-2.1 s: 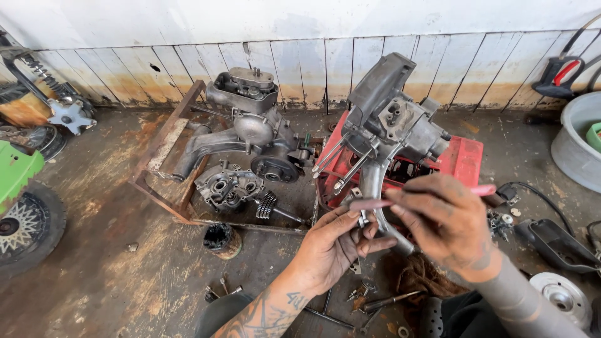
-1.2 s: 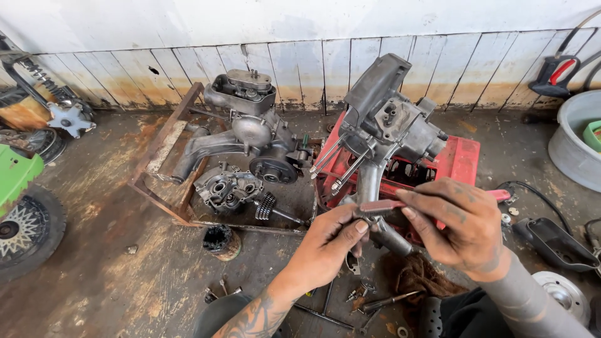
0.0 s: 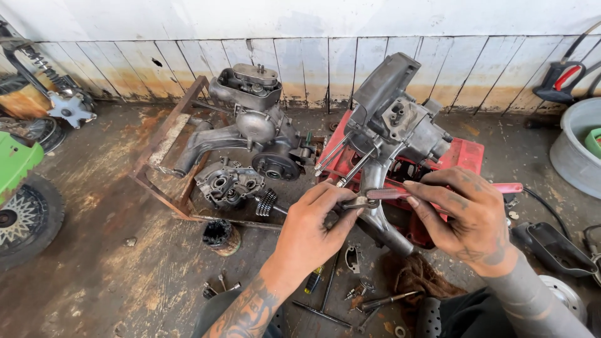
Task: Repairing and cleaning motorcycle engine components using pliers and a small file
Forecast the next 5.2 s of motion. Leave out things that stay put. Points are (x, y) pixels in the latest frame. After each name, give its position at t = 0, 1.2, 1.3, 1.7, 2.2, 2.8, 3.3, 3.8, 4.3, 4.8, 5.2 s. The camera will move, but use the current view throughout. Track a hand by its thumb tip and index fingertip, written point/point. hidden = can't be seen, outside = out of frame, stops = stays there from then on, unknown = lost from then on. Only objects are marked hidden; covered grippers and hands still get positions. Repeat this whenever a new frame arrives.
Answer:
pink toothbrush: (444, 191) (426, 206) (431, 197) (433, 204) (439, 197) (441, 190) (437, 210) (454, 192) (456, 193) (445, 210) (454, 188)
small metal lever with bushing: (357, 204) (346, 223) (348, 219) (347, 216) (350, 212) (350, 213) stops
left hand: (355, 215)/(354, 200) (363, 233)/(361, 217) (364, 232)/(355, 220) (360, 226)/(360, 209) (360, 227)/(361, 209) (359, 228)/(360, 211) (354, 229)/(353, 207) (354, 227)/(353, 208) (354, 227)/(353, 210) (353, 229)/(352, 211) (354, 231)/(356, 214)
right hand: (413, 203)/(408, 187) (402, 221)/(395, 205) (404, 215)/(397, 200) (407, 218)/(398, 202) (413, 206)/(408, 191) (411, 204)/(407, 189) (411, 215)/(403, 202) (421, 199)/(418, 187) (419, 203)/(414, 190) (416, 213)/(412, 200) (418, 198)/(412, 184)

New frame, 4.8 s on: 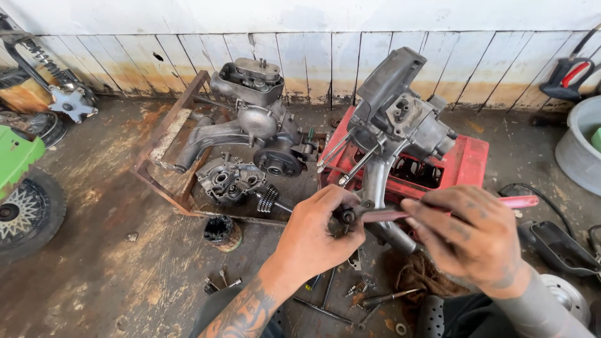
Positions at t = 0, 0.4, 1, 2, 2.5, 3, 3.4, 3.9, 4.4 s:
pink toothbrush: (449, 208) (458, 186) (455, 190) (441, 201) (446, 196) (439, 197) (427, 205) (438, 201) (442, 199)
right hand: (419, 211)/(416, 198) (421, 196)/(415, 182) (416, 203)/(410, 187) (412, 206)/(406, 191) (415, 204)/(409, 188) (408, 212)/(401, 195) (402, 222)/(394, 205) (410, 217)/(400, 200) (412, 209)/(405, 194)

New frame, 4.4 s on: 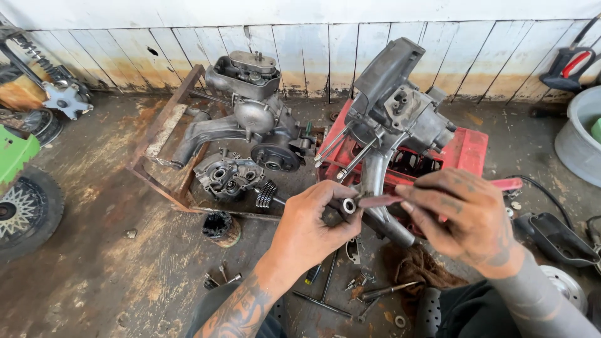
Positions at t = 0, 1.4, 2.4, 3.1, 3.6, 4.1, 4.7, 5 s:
pink toothbrush: (440, 192) (443, 181) (432, 192) (429, 194) (425, 196) (434, 189) (440, 188) (433, 192)
small metal lever with bushing: (348, 204) (349, 195) (348, 200) (354, 206) (361, 211) (356, 205) (350, 198) (352, 196)
left hand: (355, 218)/(350, 196) (350, 207)/(352, 187) (352, 208)/(355, 196) (361, 221)/(345, 165) (364, 228)/(353, 163) (361, 220)/(343, 156) (352, 215)/(350, 166) (354, 205)/(355, 179)
right hand: (410, 203)/(403, 188) (412, 192)/(406, 175) (409, 202)/(399, 186) (403, 206)/(393, 190) (400, 211)/(389, 196) (405, 207)/(394, 188) (413, 200)/(405, 183) (407, 204)/(400, 187)

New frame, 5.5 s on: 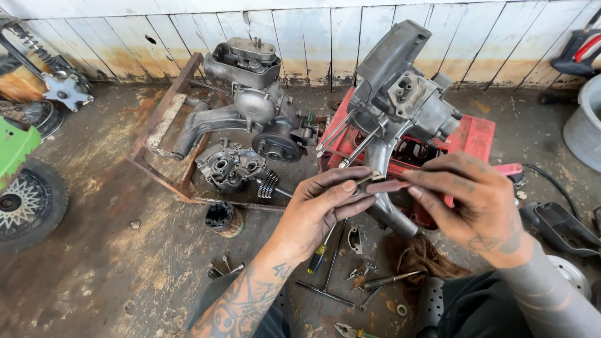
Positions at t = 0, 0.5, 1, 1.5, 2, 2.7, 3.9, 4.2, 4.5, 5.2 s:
small metal lever with bushing: (362, 185) (367, 186) (364, 180) (364, 177) stops
left hand: (351, 188)/(368, 173) (350, 190)/(374, 171) (352, 192)/(369, 164) stops
right hand: (415, 193)/(408, 177) (416, 189)/(409, 174) (415, 185)/(410, 170) (416, 185)/(412, 170) (417, 188)/(412, 171) (418, 183)/(414, 167) (418, 180)/(414, 164) (419, 179)/(416, 161) (421, 181)/(417, 163) (418, 186)/(414, 169)

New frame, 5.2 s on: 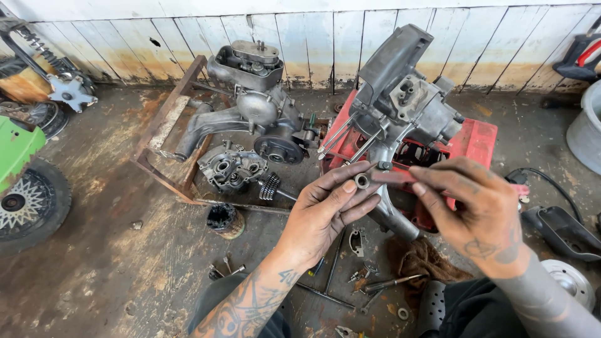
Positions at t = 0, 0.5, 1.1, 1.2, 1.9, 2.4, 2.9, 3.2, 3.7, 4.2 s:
pink toothbrush: (450, 183) (443, 193) (454, 182) (454, 181) (452, 178) (449, 182) (438, 192) (446, 188) (467, 177) (467, 172)
left hand: (350, 187)/(367, 167) (355, 192)/(371, 170) (355, 193)/(369, 173) (356, 194)/(370, 174) (351, 191)/(364, 176) (350, 192)/(360, 178) stops
right hand: (420, 189)/(415, 172) (415, 200)/(408, 183) (422, 189)/(418, 171) (423, 187)/(420, 170) (422, 186)/(418, 170) (418, 190)/(414, 173) (414, 198)/(408, 181) (416, 194)/(412, 177) (436, 180)/(435, 163) (429, 180)/(428, 163)

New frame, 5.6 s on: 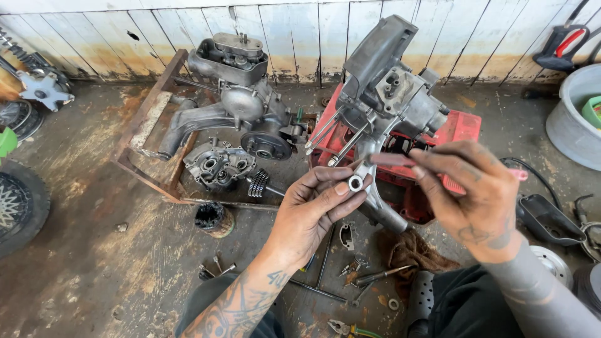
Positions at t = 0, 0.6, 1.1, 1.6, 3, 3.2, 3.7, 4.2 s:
pink toothbrush: (448, 167) (438, 175) (439, 169) (444, 170) (443, 173) stops
right hand: (419, 171)/(415, 156) (409, 175)/(408, 161) (411, 174)/(407, 159) (413, 176)/(410, 163) (414, 171)/(412, 158) (413, 172)/(411, 157) (407, 177)/(404, 163) (406, 180)/(403, 167)

